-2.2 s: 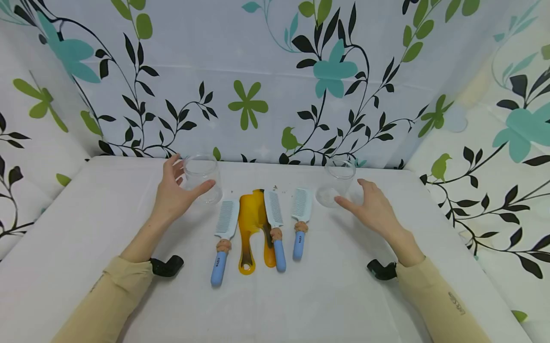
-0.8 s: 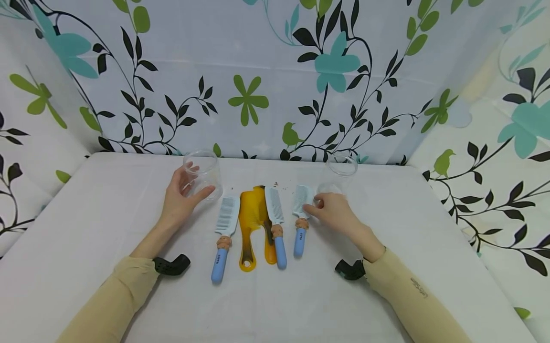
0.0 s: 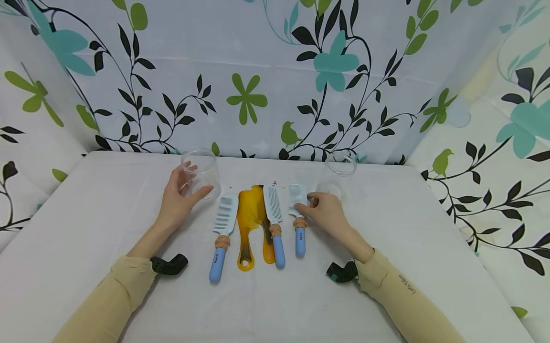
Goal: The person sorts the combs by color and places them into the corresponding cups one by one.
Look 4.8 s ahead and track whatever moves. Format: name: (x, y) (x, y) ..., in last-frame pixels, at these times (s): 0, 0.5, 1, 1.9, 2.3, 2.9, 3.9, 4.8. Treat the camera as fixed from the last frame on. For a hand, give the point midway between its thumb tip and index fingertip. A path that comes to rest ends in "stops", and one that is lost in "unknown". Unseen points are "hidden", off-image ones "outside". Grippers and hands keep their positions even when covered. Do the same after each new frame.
right hand: (296, 204) (296, 202) (295, 202) (294, 203) (294, 202) (294, 202) (294, 202) (294, 191)

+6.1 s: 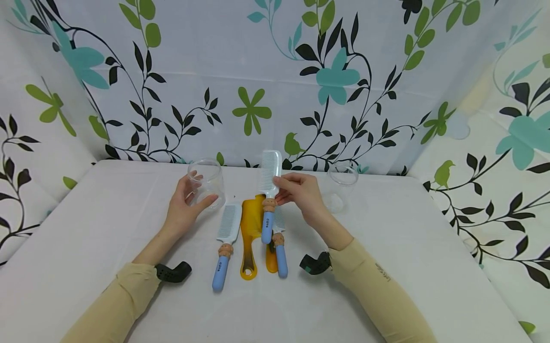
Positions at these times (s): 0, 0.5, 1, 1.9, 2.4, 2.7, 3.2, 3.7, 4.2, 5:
light blue comb with bear handle: (269, 201) (262, 191) (249, 180) (242, 162) (244, 155) (238, 160) (235, 157) (226, 164) (221, 167) (213, 178)
right hand: (270, 180) (266, 171) (258, 163) (258, 152) (261, 148) (254, 153) (251, 153) (238, 161) (231, 166) (224, 169)

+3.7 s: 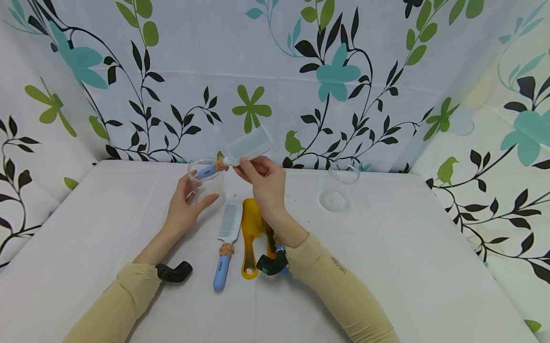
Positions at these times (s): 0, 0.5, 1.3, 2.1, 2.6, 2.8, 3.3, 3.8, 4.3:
light blue comb with bear handle: (224, 163) (219, 166) (212, 178) stops
right hand: (237, 160) (230, 165) (224, 168) (230, 173) (236, 179) (238, 181) (245, 183) (256, 186) (268, 189)

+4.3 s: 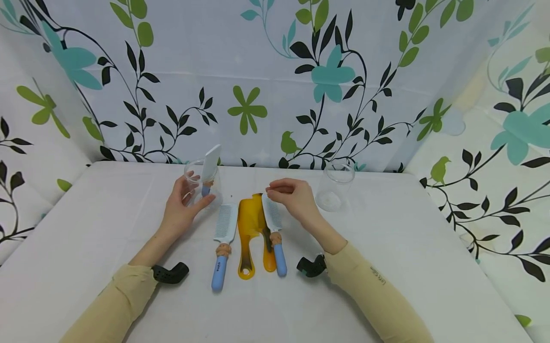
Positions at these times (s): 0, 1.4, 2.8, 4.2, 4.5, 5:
right hand: (264, 190) (271, 203) stops

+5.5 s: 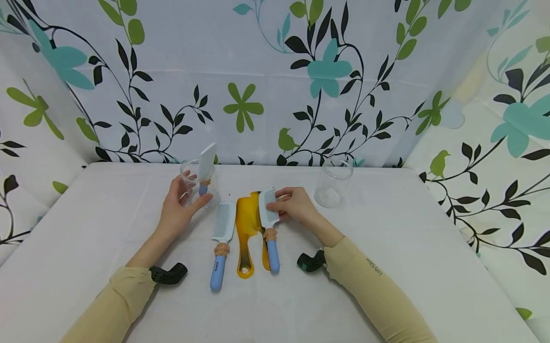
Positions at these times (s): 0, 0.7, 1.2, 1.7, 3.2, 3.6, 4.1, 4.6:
light blue comb with bear handle: (270, 232) (270, 232) (270, 232) (270, 231) (251, 211) (242, 201) (232, 184) (230, 169)
right hand: (266, 201) (266, 202) (266, 201) (266, 200) (257, 176) (253, 166) (252, 153) (254, 143)

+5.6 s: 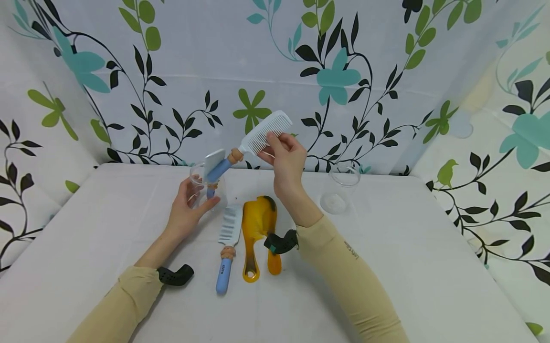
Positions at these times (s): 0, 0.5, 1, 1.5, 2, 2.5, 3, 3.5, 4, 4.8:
light blue comb with bear handle: (238, 154) (236, 151) (228, 155) (218, 164) (213, 171) (212, 172) (209, 182) stops
right hand: (265, 133) (263, 129) (249, 133) (234, 140) (222, 147) (216, 150) (215, 161) (225, 167) (225, 173) (237, 187)

